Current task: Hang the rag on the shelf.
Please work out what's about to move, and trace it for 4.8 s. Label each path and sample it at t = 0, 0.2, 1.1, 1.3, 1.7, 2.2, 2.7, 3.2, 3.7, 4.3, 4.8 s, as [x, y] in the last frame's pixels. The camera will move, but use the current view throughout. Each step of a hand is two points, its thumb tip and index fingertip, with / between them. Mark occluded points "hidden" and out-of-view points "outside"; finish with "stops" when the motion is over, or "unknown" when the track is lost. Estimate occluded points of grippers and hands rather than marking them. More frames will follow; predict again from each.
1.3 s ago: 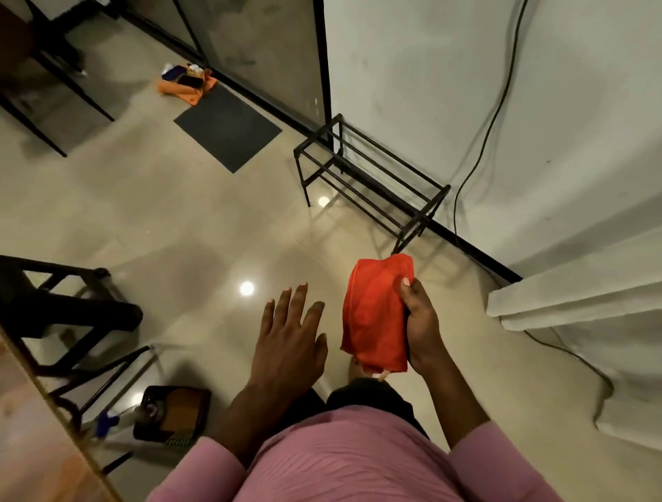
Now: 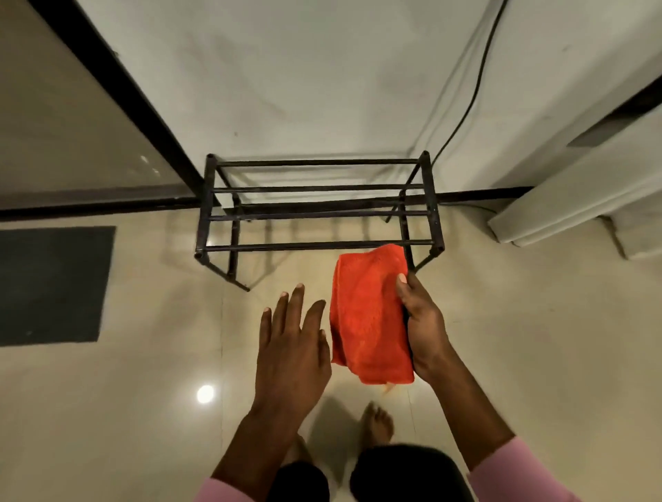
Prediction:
red rag: [370, 315] [353, 311] [339, 313] [341, 323] [347, 313] [350, 296] [354, 290] [355, 288] [362, 297] [347, 290] [340, 305]
left hand: [317, 343]/[317, 309] [317, 317]/[317, 291] [333, 304]/[336, 297] [341, 301]/[340, 292] [346, 299]/[345, 292] [311, 283]/[311, 280] [297, 269]/[302, 277] [286, 266]/[291, 269] [296, 273]/[302, 266] [312, 275]/[301, 269] [302, 268]/[298, 269]
right hand: [399, 273]/[385, 267] [375, 280]/[367, 272] [347, 287]/[360, 270] [330, 293]/[333, 285] [345, 291]/[341, 288] [389, 268]/[381, 277] [415, 266]/[407, 271] [438, 266]/[430, 268] [441, 268]/[440, 267] [410, 281]/[411, 258] [400, 282]/[396, 277]

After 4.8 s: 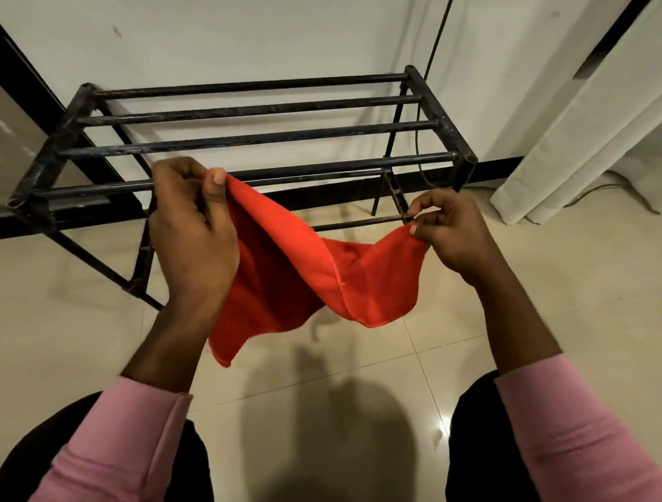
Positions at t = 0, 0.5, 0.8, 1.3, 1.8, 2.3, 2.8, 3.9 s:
red rag: [310, 269] [298, 243] [241, 202] [274, 171] [280, 216] [284, 223] [287, 229] [266, 225]
left hand: [211, 167]/[205, 173] [160, 180]/[157, 138] [72, 116]/[51, 79] [121, 101]/[118, 72] [164, 153]/[183, 161] [94, 150]/[101, 159] [148, 221]/[151, 226] [89, 175]/[88, 167]
right hand: [414, 230]/[408, 215] [437, 225]/[405, 187] [433, 178]/[427, 155] [389, 90]/[391, 99] [382, 158]/[386, 156] [438, 133]/[435, 139] [412, 195]/[416, 200] [405, 158]/[412, 157]

